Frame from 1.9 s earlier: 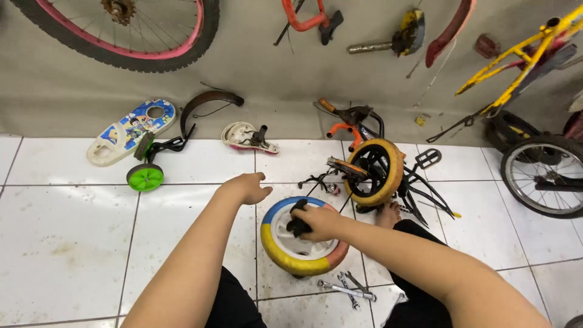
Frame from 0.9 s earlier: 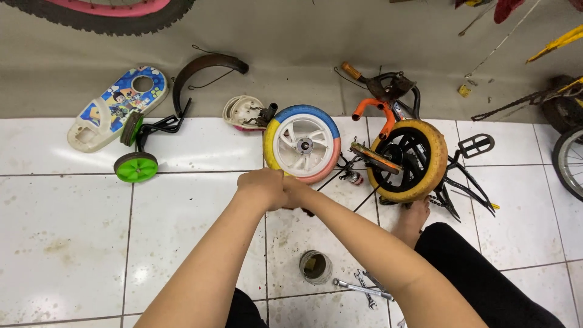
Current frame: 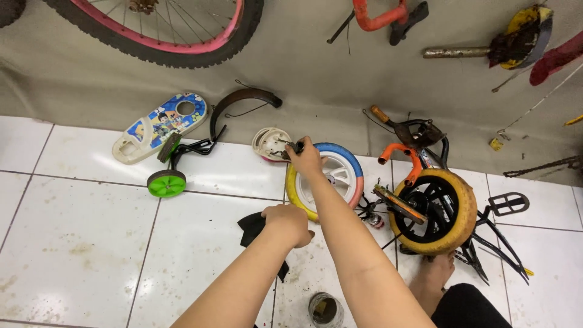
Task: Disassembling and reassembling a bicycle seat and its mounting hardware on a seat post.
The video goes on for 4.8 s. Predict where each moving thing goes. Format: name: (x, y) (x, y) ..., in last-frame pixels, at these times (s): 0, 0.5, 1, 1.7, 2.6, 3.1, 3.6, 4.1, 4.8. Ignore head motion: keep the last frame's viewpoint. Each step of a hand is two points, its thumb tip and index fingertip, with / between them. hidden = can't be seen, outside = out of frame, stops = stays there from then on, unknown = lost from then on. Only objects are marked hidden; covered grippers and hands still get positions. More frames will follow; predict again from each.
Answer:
black cloth rag: (255, 232) (255, 234) (295, 242) stops
pink and white bicycle seat with post: (275, 145) (277, 136) (299, 183) (333, 301) outside outside outside outside outside
left hand: (304, 232)/(294, 225) (307, 222)/(298, 208) (294, 250)/(280, 234) outside/(349, 304) outside outside outside outside outside
right hand: (286, 145)/(298, 143) (306, 138)/(306, 136) (355, 180)/(352, 178) outside outside outside outside outside outside

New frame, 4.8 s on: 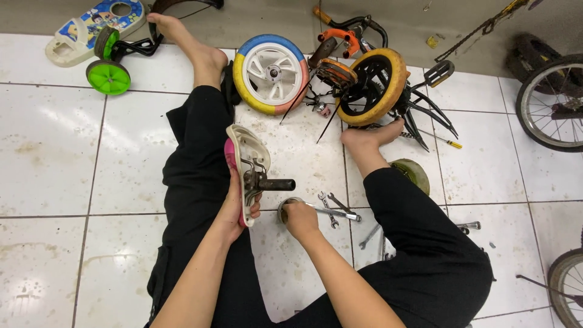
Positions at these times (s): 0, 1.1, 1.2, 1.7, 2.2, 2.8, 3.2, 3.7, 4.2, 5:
left hand: (234, 167)/(260, 187) (239, 164)/(257, 180) (239, 164)/(259, 179) (241, 165)/(262, 181) (240, 165)/(260, 181) (239, 164)/(259, 182) (239, 164)/(259, 181) (240, 165)/(261, 180) (239, 166)/(260, 181) (248, 169)/(246, 180)
right hand: (291, 219)/(285, 212) (289, 216)/(286, 212) (289, 215)/(286, 211) (289, 218)/(285, 209) (288, 214)/(283, 211) (289, 217)/(288, 214) (288, 213)/(289, 210) (286, 213)/(288, 215) (287, 209)/(288, 210) (332, 165)/(334, 163)

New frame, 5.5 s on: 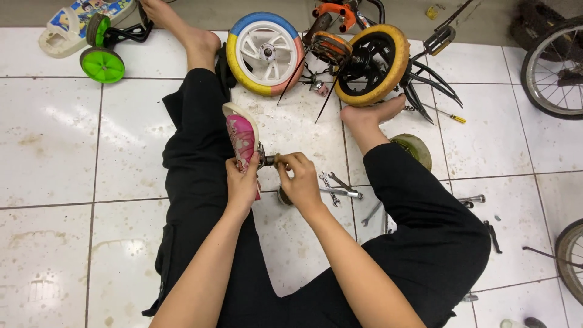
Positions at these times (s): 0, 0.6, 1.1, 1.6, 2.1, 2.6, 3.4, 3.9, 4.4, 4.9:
pink and white bicycle seat with post: (243, 146) (248, 145) (251, 158) (257, 167) (251, 146) (260, 146) (262, 146) (245, 140) (250, 141) (255, 143)
small olive scouring pad: (278, 161) (299, 164) (291, 159) (274, 166) (328, 144) (290, 169) (300, 180) (321, 159) (277, 167) (279, 166)
left hand: (258, 153)/(245, 160) (262, 156)/(247, 160) (257, 152)/(261, 167) (255, 153)/(274, 171) (276, 164)/(259, 158) (280, 170)/(257, 150) (280, 176)/(264, 155) (264, 155)/(254, 160) (267, 158)/(252, 159) (256, 155)/(254, 162)
right hand: (279, 162)/(275, 158) (296, 160)/(294, 156) (290, 162)/(288, 159) (278, 168)/(274, 166) (332, 145)/(334, 138) (292, 169)/(286, 161) (297, 170)/(289, 180) (328, 162)/(322, 151) (280, 169)/(276, 166) (283, 170)/(278, 163)

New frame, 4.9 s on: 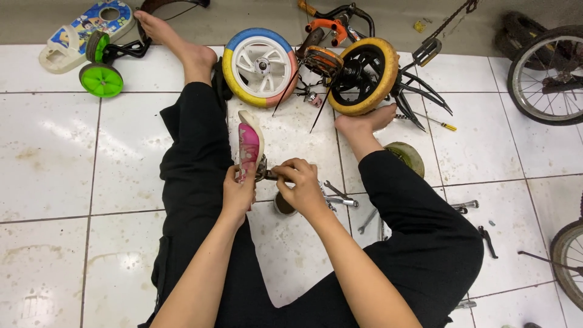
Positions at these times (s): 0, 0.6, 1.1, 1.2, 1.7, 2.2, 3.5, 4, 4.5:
pink and white bicycle seat with post: (251, 152) (254, 159) (258, 160) (266, 162) (266, 164) (261, 165) (280, 169) (298, 187) (295, 186)
small olive scouring pad: (275, 174) (276, 171) (276, 168) (283, 161) (311, 158) (278, 171) (331, 148) (328, 151) (334, 148)
left hand: (252, 163)/(250, 171) (246, 152)/(247, 168) (248, 161)/(260, 178) (257, 162)/(265, 177) (255, 164)/(270, 176) (231, 156)/(277, 175) (288, 190)/(271, 164) (293, 212)/(277, 170) (308, 216)/(302, 206)
right hand: (279, 178)/(273, 171) (258, 193)/(253, 188) (281, 172)/(277, 168) (288, 167)/(284, 161) (316, 160)/(314, 153) (279, 176)/(277, 169) (339, 148)/(334, 141) (336, 150)/(329, 144) (332, 149)/(332, 147)

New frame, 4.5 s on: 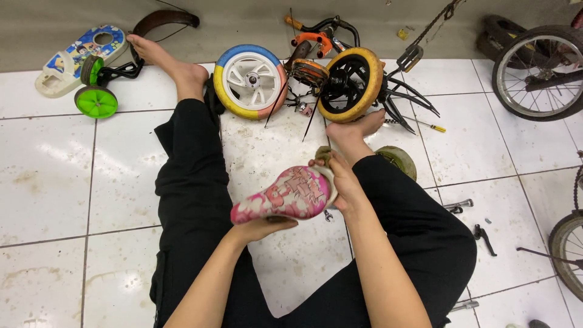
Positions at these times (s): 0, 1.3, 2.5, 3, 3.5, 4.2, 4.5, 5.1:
pink and white bicycle seat with post: (287, 194) (271, 177) (277, 180) (282, 182) (289, 192) (289, 220) (293, 206) (279, 200)
small olive scouring pad: (323, 155) (245, 203) (264, 220) (273, 221) (288, 202) (304, 180) (311, 172) (290, 179)
left hand: (301, 222)/(296, 213) (262, 201)/(261, 206) (264, 205)/(258, 213) (262, 207)/(258, 215) (268, 213)/(266, 215) (271, 214)/(269, 217) (270, 214)/(270, 215) (274, 206)/(263, 212)
right hand: (322, 156)/(321, 154) (253, 209)/(243, 203) (269, 221)/(265, 228) (265, 229)/(263, 226) (279, 218)/(276, 216) (285, 204)/(282, 203) (306, 170)/(301, 168) (284, 179)/(278, 171)

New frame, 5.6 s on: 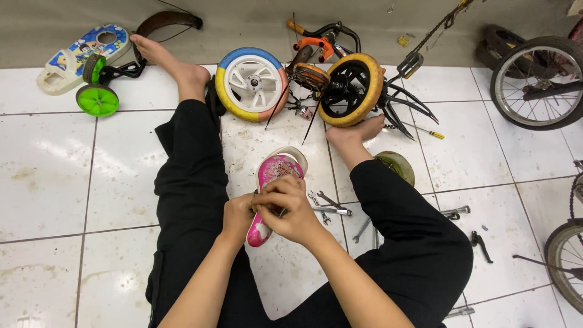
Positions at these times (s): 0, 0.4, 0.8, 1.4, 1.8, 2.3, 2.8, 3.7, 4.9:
pink and white bicycle seat with post: (275, 188) (279, 200) (267, 190) (262, 184) (268, 186) (249, 176) (245, 172) (258, 177) (258, 183)
small olive scouring pad: (264, 205) (304, 166) (266, 189) (253, 196) (300, 165) (278, 167) (259, 182) (254, 184) (306, 167)
left hand: (267, 206)/(256, 213) (271, 210)/(260, 217) (261, 204)/(251, 212) (259, 201)/(250, 210) (261, 203)/(252, 211) (254, 191)/(249, 204) (254, 188)/(251, 206) (227, 219)/(237, 211) (258, 208)/(262, 214)
right hand: (259, 208)/(254, 204) (301, 167)/(298, 161) (269, 192)/(263, 187) (255, 202)/(252, 200) (300, 168)/(296, 164) (282, 174)/(278, 168) (259, 184)/(258, 183) (259, 188)/(257, 185) (307, 169)/(303, 165)

